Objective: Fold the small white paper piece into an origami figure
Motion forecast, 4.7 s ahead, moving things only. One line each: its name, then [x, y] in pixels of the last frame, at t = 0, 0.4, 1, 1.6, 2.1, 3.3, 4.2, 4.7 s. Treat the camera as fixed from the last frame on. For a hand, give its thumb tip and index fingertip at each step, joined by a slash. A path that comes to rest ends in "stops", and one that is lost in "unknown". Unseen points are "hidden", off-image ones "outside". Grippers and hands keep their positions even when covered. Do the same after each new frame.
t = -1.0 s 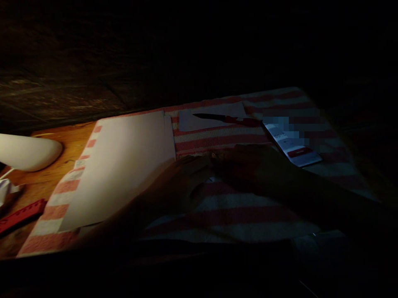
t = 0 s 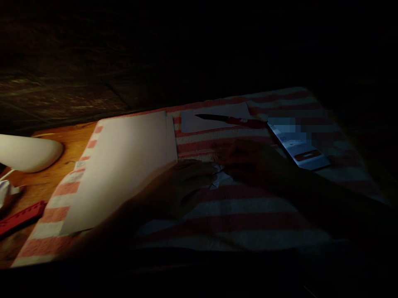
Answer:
small white folded origami paper: [218, 175] [218, 178] [218, 179] [217, 170] [216, 154] [213, 166] [213, 165] [219, 173]
left hand: [198, 190]/[218, 182] [198, 190]/[218, 181] [202, 191]/[219, 183] [213, 190]/[222, 185] [214, 168]/[208, 157] [208, 179]/[201, 175] [205, 163]/[202, 160] [208, 179]/[215, 171]
right hand: [230, 171]/[217, 168] [227, 170]/[218, 167] [219, 168]/[218, 163] [220, 162]/[219, 160] [214, 160]/[220, 153] [211, 177]/[219, 168] [219, 168]/[219, 166] [226, 168]/[216, 168]

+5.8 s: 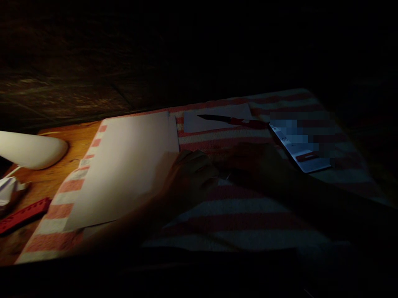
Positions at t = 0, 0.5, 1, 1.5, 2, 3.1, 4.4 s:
small white folded origami paper: [224, 176] [219, 170] [217, 165] [216, 161] [216, 161] [213, 160] [217, 162]
left hand: [217, 175]/[218, 176] [217, 171]/[217, 172] [216, 167]/[216, 170] [217, 169]/[209, 169] [217, 169]/[205, 170] [218, 170]/[213, 166] [215, 168]/[210, 154]
right hand: [227, 171]/[217, 165] [227, 167]/[212, 160] [223, 168]/[213, 162] [224, 167]/[217, 160] [225, 167]/[205, 152] [221, 165]/[214, 156] [223, 156]/[219, 156]

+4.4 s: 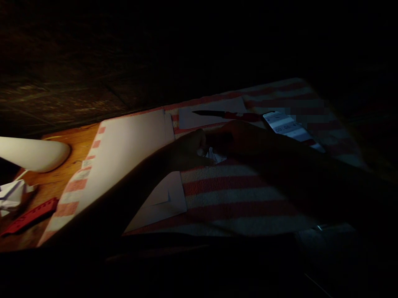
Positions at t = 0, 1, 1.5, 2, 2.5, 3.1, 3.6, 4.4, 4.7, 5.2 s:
small white folded origami paper: [213, 156] [209, 154] [208, 147] [209, 145] [212, 146] [210, 153] [214, 159] [210, 158] [207, 148] [207, 148]
left hand: [212, 162]/[205, 148] [219, 163]/[223, 156] [213, 151]/[212, 146] [204, 142]/[199, 142] [200, 137]/[199, 143] [203, 138]/[198, 146] [195, 148]/[210, 150] [175, 140]/[185, 131] stops

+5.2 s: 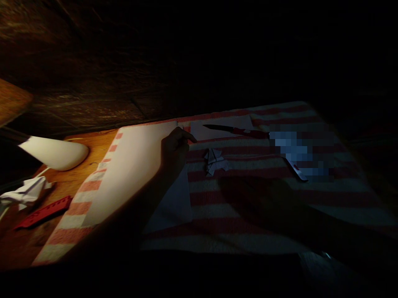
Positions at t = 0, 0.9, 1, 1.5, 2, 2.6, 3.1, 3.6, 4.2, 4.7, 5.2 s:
small white folded origami paper: [215, 161] [215, 162] [216, 161] [219, 159] [216, 159] [234, 161] [232, 162] [226, 157] [231, 175] [234, 177] [222, 163]
left hand: [187, 149]/[195, 144] [193, 148]/[198, 139] [193, 147]/[198, 139] [197, 148]/[204, 139] [208, 152]/[213, 143] [216, 165]/[217, 153] [223, 177]/[225, 149] [219, 166]/[218, 150] [227, 175]/[221, 156] [233, 171]/[227, 163] [217, 153]/[206, 157]
right hand: [236, 198]/[225, 183] [225, 197]/[217, 168] [225, 196]/[217, 172] [227, 196]/[217, 177] [233, 170]/[229, 160] unknown

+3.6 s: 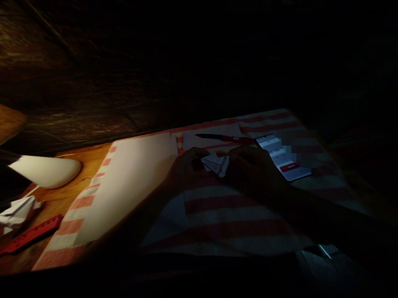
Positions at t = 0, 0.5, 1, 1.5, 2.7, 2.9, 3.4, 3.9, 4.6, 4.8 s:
small white folded origami paper: [216, 164] [222, 181] [225, 183] [213, 171] [213, 167] [215, 171] [221, 162] [218, 162] [221, 169] [221, 170]
left hand: [210, 173]/[209, 158] [219, 181]/[212, 164] [224, 177]/[219, 169] [208, 161]/[199, 165] [213, 163]/[209, 154] [216, 168]/[211, 157] [217, 166]/[211, 162] [210, 158]/[207, 156] [216, 165]/[210, 160] [216, 166]/[213, 159]
right hand: [231, 156]/[226, 159] [219, 169]/[226, 173] [219, 169]/[232, 174] [223, 164]/[229, 171] [224, 170]/[223, 173] [220, 161]/[220, 168] [225, 152]/[230, 156] [222, 161]/[218, 151] [222, 160]/[221, 157] [222, 159]/[221, 158]

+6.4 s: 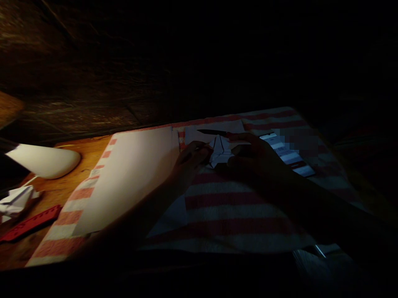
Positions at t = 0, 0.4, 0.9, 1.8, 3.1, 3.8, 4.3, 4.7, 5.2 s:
small white folded origami paper: [220, 152] [218, 166] [219, 164] [220, 160] [222, 168] [223, 167] [225, 171] [227, 175] [227, 178]
left hand: [210, 151]/[209, 149] [221, 169]/[214, 155] [224, 166]/[214, 155] [221, 168]/[215, 159] [225, 171]/[224, 169] [226, 171]/[221, 168] [226, 174]/[227, 173] [229, 180]/[228, 177] [229, 184]/[225, 180]
right hand: [228, 162]/[229, 141] [224, 165]/[226, 164] [221, 161]/[225, 166] [223, 168]/[229, 165] [223, 177]/[234, 173] [226, 173]/[230, 170] [228, 174]/[227, 172] [229, 183]/[228, 180] [229, 187]/[231, 185]

